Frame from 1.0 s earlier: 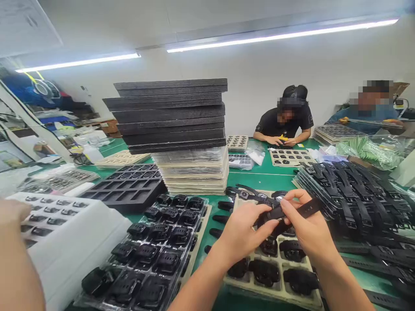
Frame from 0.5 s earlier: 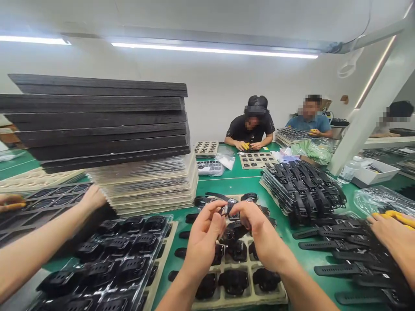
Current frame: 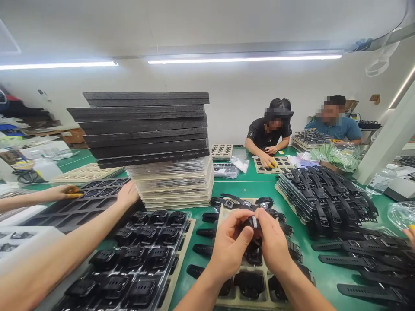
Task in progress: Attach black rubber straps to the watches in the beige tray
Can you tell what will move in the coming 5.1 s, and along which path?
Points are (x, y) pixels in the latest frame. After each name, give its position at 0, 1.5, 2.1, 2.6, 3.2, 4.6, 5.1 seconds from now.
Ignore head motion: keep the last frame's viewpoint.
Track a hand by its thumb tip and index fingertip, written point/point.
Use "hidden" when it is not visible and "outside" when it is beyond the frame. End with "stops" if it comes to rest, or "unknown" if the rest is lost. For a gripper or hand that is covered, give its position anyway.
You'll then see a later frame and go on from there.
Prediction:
black watch with rubber strap: (253, 225) (254, 254) (264, 259) (269, 258) (254, 222) (248, 226) (248, 219)
left hand: (252, 227)/(253, 216) (260, 225)/(263, 229) (267, 231)/(274, 250) (273, 236)/(280, 253) (252, 232)/(257, 215) (241, 221)/(248, 211) (254, 225)/(256, 216)
right hand: (257, 209)/(250, 225) (253, 217)/(252, 222) (269, 198)/(268, 204) (272, 196)/(271, 200) (258, 207)/(250, 215) (242, 227)/(237, 225) (250, 220)/(244, 220)

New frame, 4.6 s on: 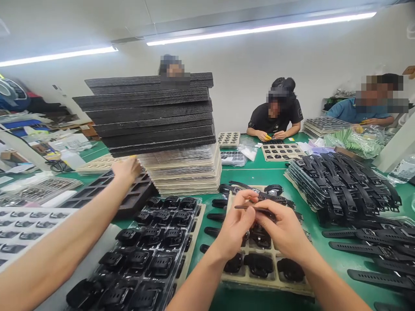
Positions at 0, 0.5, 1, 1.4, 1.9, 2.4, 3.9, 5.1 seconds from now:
black watch with rubber strap: (258, 213) (258, 206) (262, 205) (273, 211) (272, 211) (263, 205) (264, 205) (264, 209)
left hand: (251, 207)/(258, 197) (264, 211)/(266, 202) (264, 212)/(264, 201) (265, 218)/(265, 207) (265, 220)/(265, 208) (263, 212)/(254, 197) (264, 210)/(258, 197) (267, 215)/(263, 204)
right hand: (252, 213)/(247, 211) (261, 206)/(254, 206) (260, 207)/(257, 204) (287, 200)/(283, 178) (284, 207)/(274, 210) (273, 205)/(265, 203) (270, 203)/(264, 202) (270, 207)/(265, 202)

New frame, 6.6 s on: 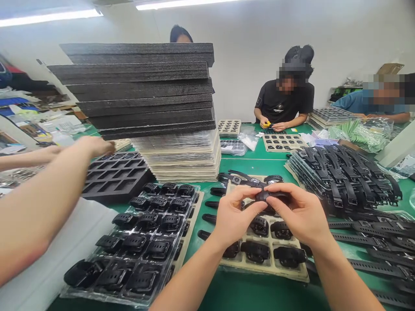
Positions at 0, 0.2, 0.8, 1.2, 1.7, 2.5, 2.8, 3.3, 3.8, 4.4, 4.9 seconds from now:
black watch with rubber strap: (263, 198) (263, 199) (264, 208) (257, 206) (259, 207) (261, 207) (260, 206) (262, 205) (264, 205) (262, 205) (271, 208)
left hand: (265, 204)/(263, 193) (266, 204)/(265, 194) (270, 214)/(272, 203) (268, 211)/(265, 195) (271, 213)/(267, 202) (272, 214)/(268, 201) (271, 213)/(269, 201) (269, 211)/(267, 196) (267, 212)/(267, 196) (270, 213)/(267, 199) (262, 205)/(267, 192)
right hand: (268, 198)/(265, 192) (269, 199)/(265, 192) (274, 201)/(271, 201) (267, 199)/(272, 201) (268, 198)/(277, 201) (271, 197)/(276, 200) (270, 196)/(277, 200) (270, 196)/(272, 202) (271, 205)/(270, 201) (270, 206)/(268, 206) (273, 189)/(268, 192)

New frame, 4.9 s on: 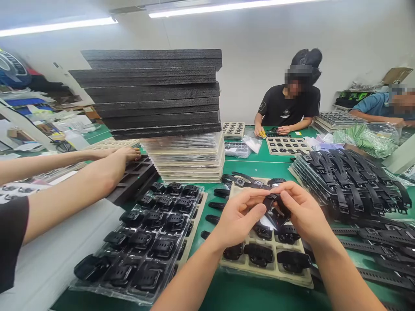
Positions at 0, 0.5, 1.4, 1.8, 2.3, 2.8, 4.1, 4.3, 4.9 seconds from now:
black watch with rubber strap: (276, 210) (279, 216) (284, 220) (285, 222) (286, 217) (239, 191) stops
black watch with rubber strap: (240, 181) (240, 181) (240, 181) (240, 181) (240, 181) (240, 181) (237, 178) (243, 175) (257, 158)
left hand: (268, 207)/(272, 194) (263, 206)/(277, 201) (267, 212)/(272, 215) (271, 217)/(275, 220) (260, 210)/(268, 219) (152, 212)/(169, 215) (188, 224)/(199, 222) (192, 221)/(199, 223) (217, 195)/(226, 201)
right hand: (279, 191)/(273, 195) (275, 193)/(273, 200) (269, 211)/(264, 211) (276, 213)/(275, 211) (286, 202)/(284, 202) (233, 191)/(232, 191) (234, 184)/(235, 179) (240, 180)/(241, 176) (254, 155)/(249, 155)

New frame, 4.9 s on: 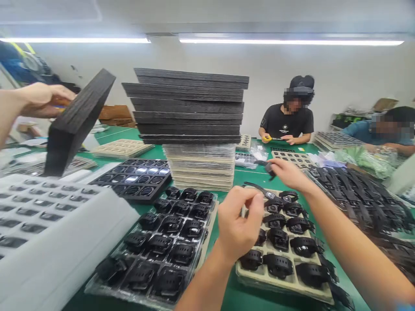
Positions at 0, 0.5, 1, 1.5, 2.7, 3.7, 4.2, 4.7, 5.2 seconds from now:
black watch with rubber strap: (270, 168) (305, 209) (285, 203) (264, 196) (291, 213) (283, 211) (282, 202) (280, 208) (281, 210)
left hand: (259, 196)/(266, 202) (317, 285)/(311, 282) (329, 246)/(311, 249) (286, 195)/(276, 185) (304, 211)/(293, 205) (299, 216)/(300, 204) (294, 206)/(290, 193) (289, 199)/(296, 197) (293, 205)/(297, 201)
right hand: (272, 165)/(266, 164) (325, 206)/(310, 199) (312, 245)/(306, 262) (327, 279)/(320, 277) (314, 192)/(305, 199) (300, 199)/(296, 202) (306, 206)/(297, 196) (296, 205)/(291, 224) (299, 203)/(287, 213)

